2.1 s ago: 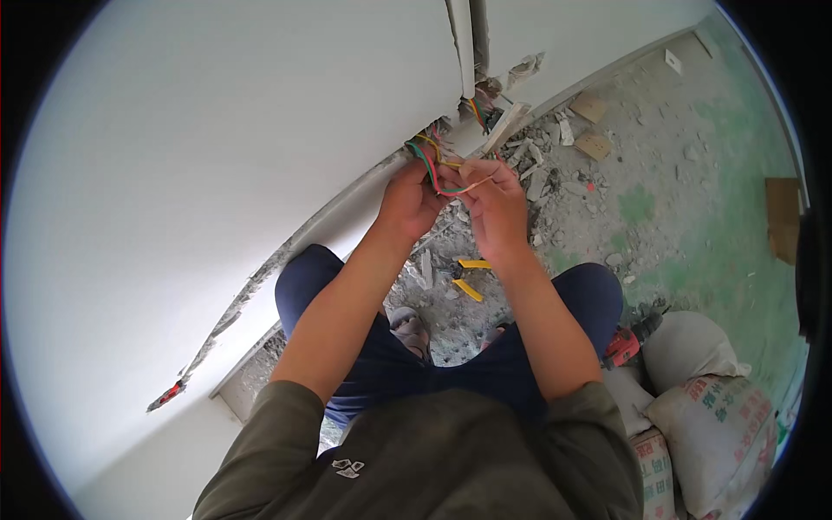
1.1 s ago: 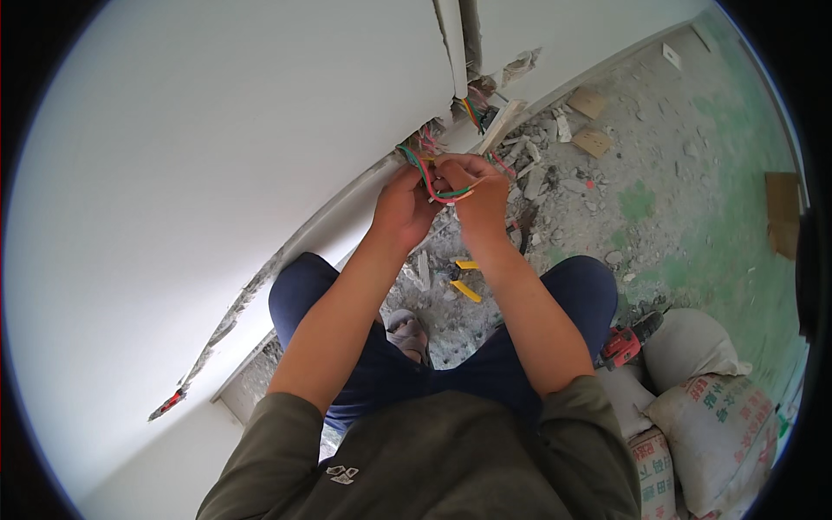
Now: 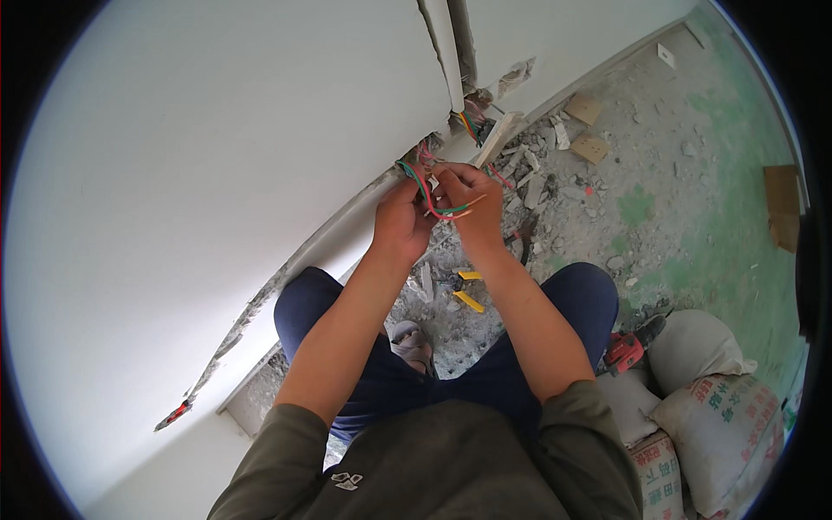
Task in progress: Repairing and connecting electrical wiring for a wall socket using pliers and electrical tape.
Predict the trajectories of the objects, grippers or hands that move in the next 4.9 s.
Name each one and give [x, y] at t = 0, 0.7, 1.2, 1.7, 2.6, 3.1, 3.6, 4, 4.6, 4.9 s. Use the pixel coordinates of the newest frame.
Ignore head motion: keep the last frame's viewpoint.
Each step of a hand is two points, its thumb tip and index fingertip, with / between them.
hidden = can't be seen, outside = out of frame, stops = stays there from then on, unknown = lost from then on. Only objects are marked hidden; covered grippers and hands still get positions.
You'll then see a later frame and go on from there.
left hand: [413, 165]/[425, 168] [416, 166]/[423, 174] [419, 168]/[422, 174] [418, 170]/[421, 174] [419, 170]/[423, 172] stops
right hand: [443, 167]/[435, 169] [452, 172]/[449, 164] [444, 172]/[438, 162] [457, 174]/[449, 159] [448, 181]/[451, 165] [441, 184]/[441, 173] [449, 176]/[441, 179] [444, 185]/[441, 168] [436, 182]/[436, 172] [445, 170]/[437, 179]

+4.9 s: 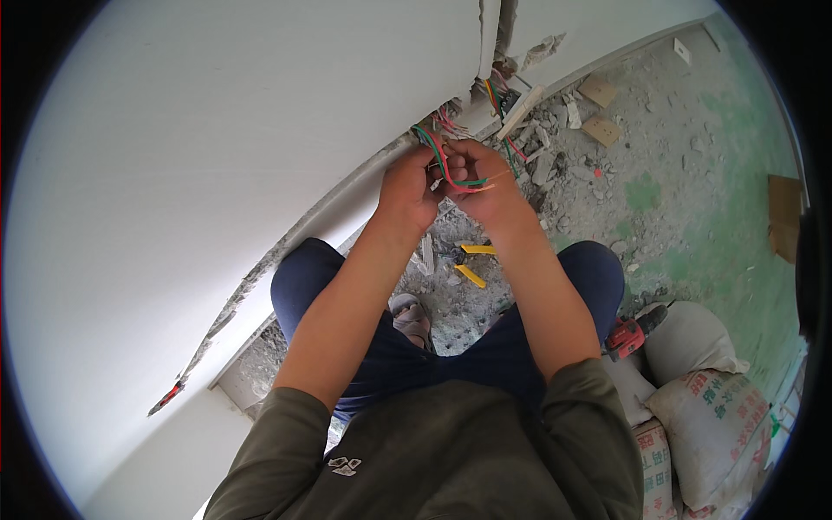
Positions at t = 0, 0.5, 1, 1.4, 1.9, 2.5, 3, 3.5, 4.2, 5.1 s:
left hand: [436, 138]/[443, 144] [427, 137]/[433, 146] [426, 137]/[429, 144] [423, 136]/[429, 148] [424, 137]/[426, 145] [419, 134]/[427, 144] [428, 136]/[431, 141] [422, 140]/[428, 142] [423, 137]/[429, 141] [425, 146]/[435, 147]
right hand: [457, 140]/[449, 149] [451, 154]/[459, 143] [452, 152]/[454, 141] [448, 149]/[450, 144] [449, 147]/[449, 148] [446, 149]/[440, 153] [452, 159]/[456, 148] [442, 149]/[448, 152] [444, 145]/[440, 154] [449, 142]/[444, 148]

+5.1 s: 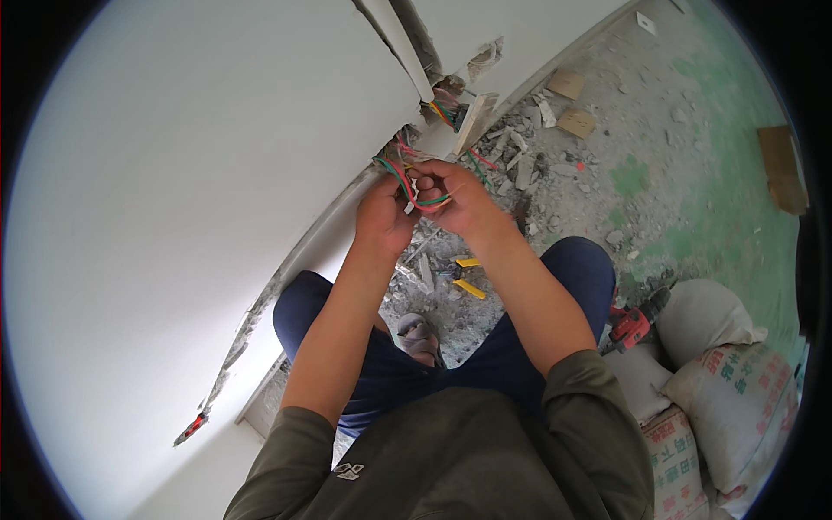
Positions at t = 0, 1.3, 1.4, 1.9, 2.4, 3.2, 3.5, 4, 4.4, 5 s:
black-handled pliers: [521, 217] [521, 217] [521, 217] [521, 217] [520, 217] [465, 221] [468, 212] [460, 210] [467, 209] [444, 225]
bundle of colored electrical wires: [404, 179] [417, 176] [419, 175] [419, 172] [421, 172] [416, 173] [417, 171] [413, 171] [413, 172] [419, 174]
left hand: [399, 172]/[408, 172] [409, 167]/[411, 162] [410, 167]/[413, 162] [419, 163]/[421, 161] [413, 167]/[414, 165] stops
right hand: [420, 165]/[416, 171] [516, 171]/[510, 172] [534, 170]/[528, 170] [545, 225]/[552, 225] [528, 231]/[540, 226] [465, 235]/[464, 243] [464, 220]/[469, 226] [462, 219]/[457, 229] [467, 219]/[465, 225] [458, 225]/[434, 238]

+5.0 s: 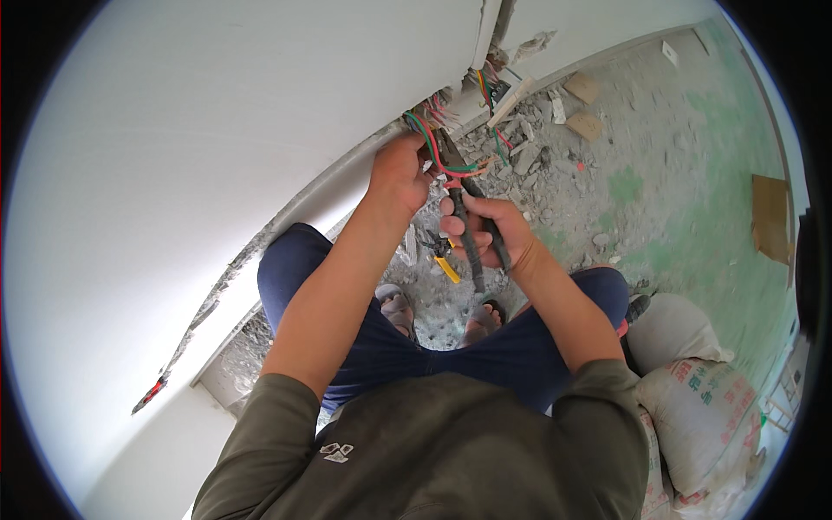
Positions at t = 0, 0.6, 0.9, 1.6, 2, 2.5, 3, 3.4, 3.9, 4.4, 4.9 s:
black-handled pliers: [463, 195] [476, 162] [465, 163] [474, 164] [477, 181] [472, 184] [449, 191] [480, 170] [472, 169] [486, 186] [486, 192]
right hand: [471, 198]/[445, 207] [501, 179]/[516, 171] [493, 187]/[509, 177] [496, 184]/[506, 167] [484, 191]/[494, 201] [484, 187]/[475, 202] [475, 196]/[443, 206] [501, 192]/[513, 170] [502, 184]/[513, 177] [479, 208]/[482, 200] [470, 206]/[479, 190]

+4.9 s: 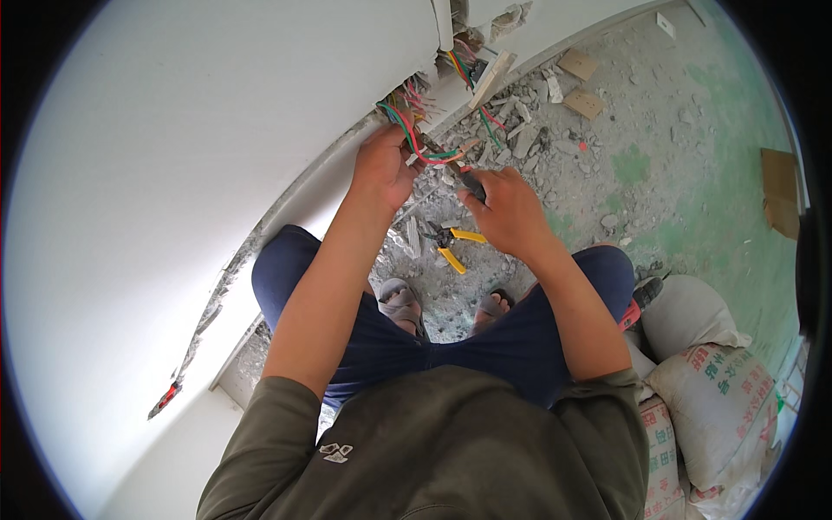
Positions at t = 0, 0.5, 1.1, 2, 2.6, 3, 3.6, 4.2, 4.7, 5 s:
black-handled pliers: [462, 175] [460, 176] [465, 178] [461, 174] [473, 174] [486, 158] [482, 175] [497, 150] [492, 137] [495, 135]
bundle of colored electrical wires: [408, 130] [408, 131] [409, 133] [404, 131] [410, 132] [416, 130] [425, 129] stops
left hand: [407, 112]/[413, 117] [405, 111]/[414, 114] [407, 111]/[418, 110] [403, 108]/[414, 111] [409, 112]/[421, 112] [416, 111]/[421, 115] [420, 111]/[430, 114] stops
right hand: [466, 193]/[475, 176] [459, 197]/[470, 192] [457, 196]/[459, 206] [454, 195]/[457, 199] [476, 195]/[482, 187] [498, 174]/[499, 151] [478, 168]/[468, 189] [518, 172]/[513, 137] [516, 141]/[503, 104] [518, 132]/[499, 99]

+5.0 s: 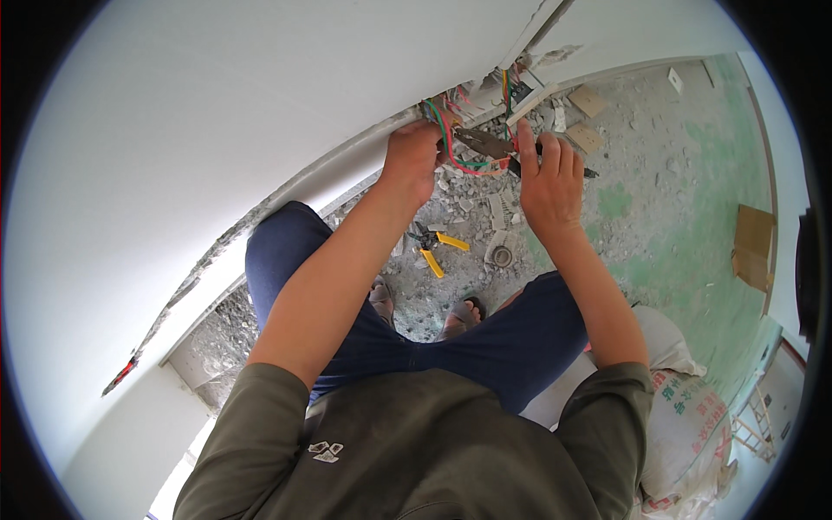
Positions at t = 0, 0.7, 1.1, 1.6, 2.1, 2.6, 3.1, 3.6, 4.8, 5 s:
black-handled pliers: [514, 153] [499, 159] [485, 172] [486, 170] [485, 184] [475, 191] [472, 193] [472, 189] [496, 184] [499, 178]
left hand: [449, 117]/[450, 123] [440, 116]/[443, 117] [436, 114]/[442, 118] [439, 121]/[443, 119] [431, 118]/[439, 112] [431, 112]/[440, 112] stops
right hand: [534, 155]/[527, 122] [493, 179]/[495, 170] [477, 190]/[480, 177] [478, 187]/[481, 187] [478, 180]/[449, 194] [481, 185]/[444, 199] [464, 209]/[469, 206] [460, 203]/[464, 204] [489, 195]/[484, 200] [497, 200]/[501, 179]

